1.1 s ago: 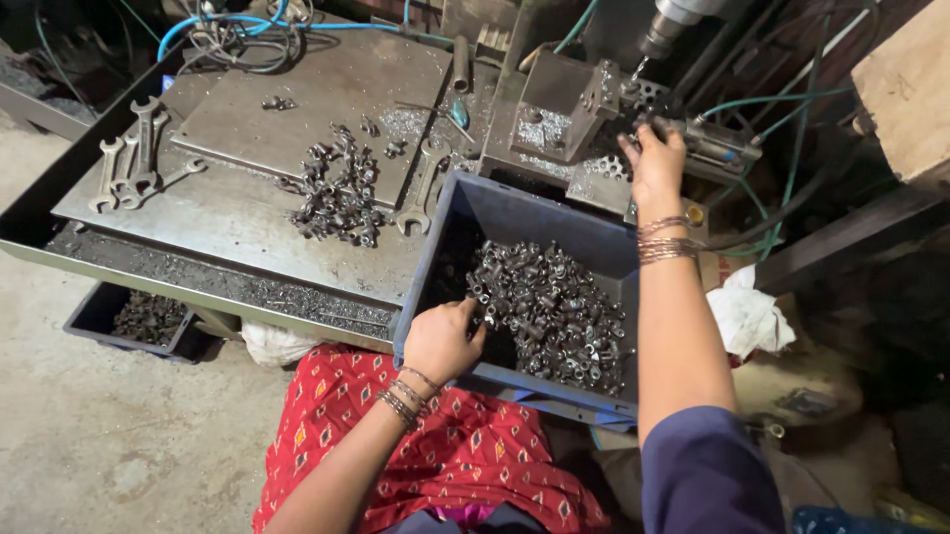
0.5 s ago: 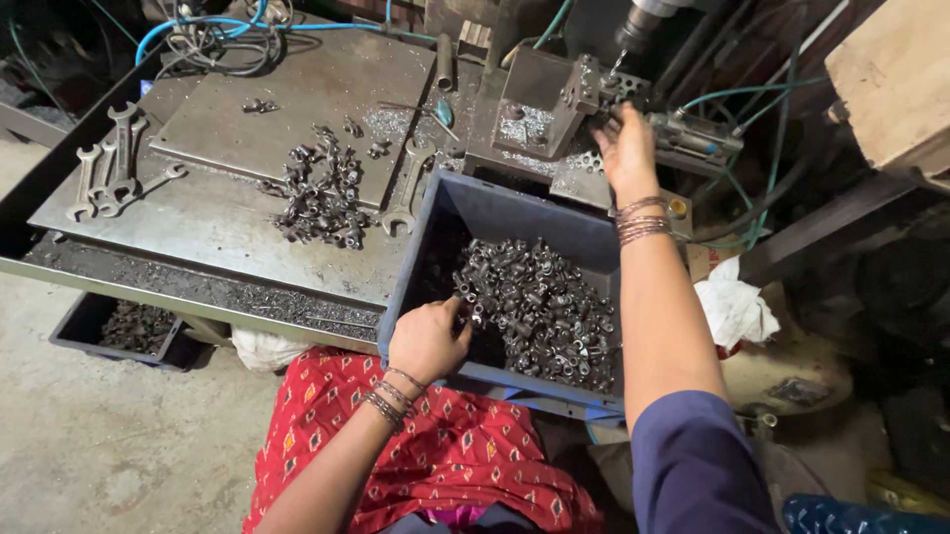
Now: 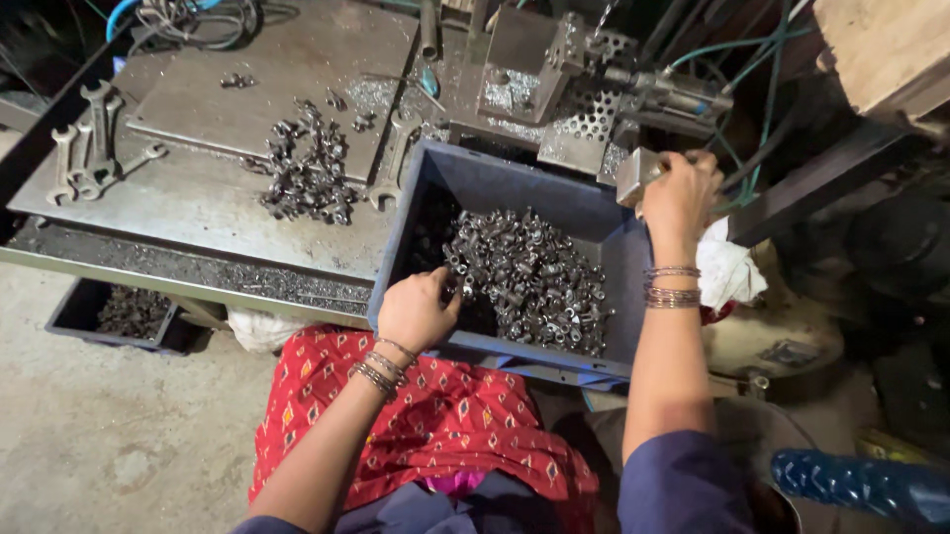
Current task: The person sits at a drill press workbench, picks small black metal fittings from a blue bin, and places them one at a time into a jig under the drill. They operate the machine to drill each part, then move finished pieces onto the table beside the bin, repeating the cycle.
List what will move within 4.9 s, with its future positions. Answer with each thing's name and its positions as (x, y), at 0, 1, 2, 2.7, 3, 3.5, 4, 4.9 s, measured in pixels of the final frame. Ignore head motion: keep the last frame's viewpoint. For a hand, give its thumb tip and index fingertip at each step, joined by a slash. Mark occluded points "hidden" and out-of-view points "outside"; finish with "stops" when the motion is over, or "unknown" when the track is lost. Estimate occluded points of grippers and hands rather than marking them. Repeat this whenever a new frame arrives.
handful of black metal fittings: (327, 211) (327, 211) (327, 211) (327, 211) (328, 201) (327, 203) (313, 196) (439, 283)
left hand: (460, 294)/(445, 281) (444, 294)/(438, 260) (464, 312)/(448, 255) (356, 215)/(353, 188) (347, 216)/(353, 189) (349, 209)/(347, 199) (299, 175)/(318, 171) (459, 288)/(440, 271)
right hand: (667, 178)/(660, 163) (614, 229)/(621, 193) (480, 276)/(472, 275) (472, 286)/(459, 297) (473, 284)/(459, 296) (469, 283)/(456, 294) (468, 275)/(456, 288) (488, 263)/(473, 279)

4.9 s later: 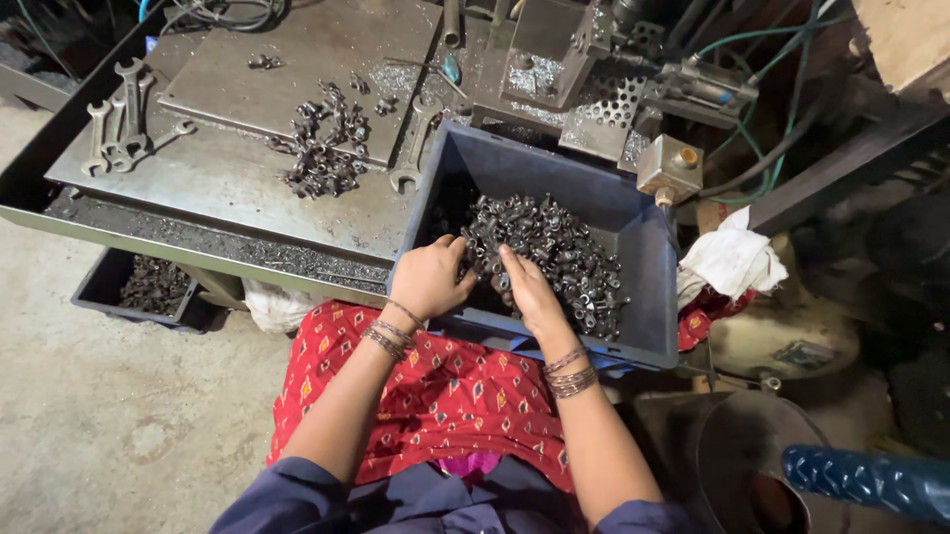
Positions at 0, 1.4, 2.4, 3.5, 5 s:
black metal fitting with shiny holes: (500, 279) (612, 75) (639, 73) (626, 59) hidden
right hand: (506, 248)/(490, 264) (624, 47)/(608, 58) (627, 69)/(642, 54) (628, 99)/(638, 60) (485, 262)/(489, 257)

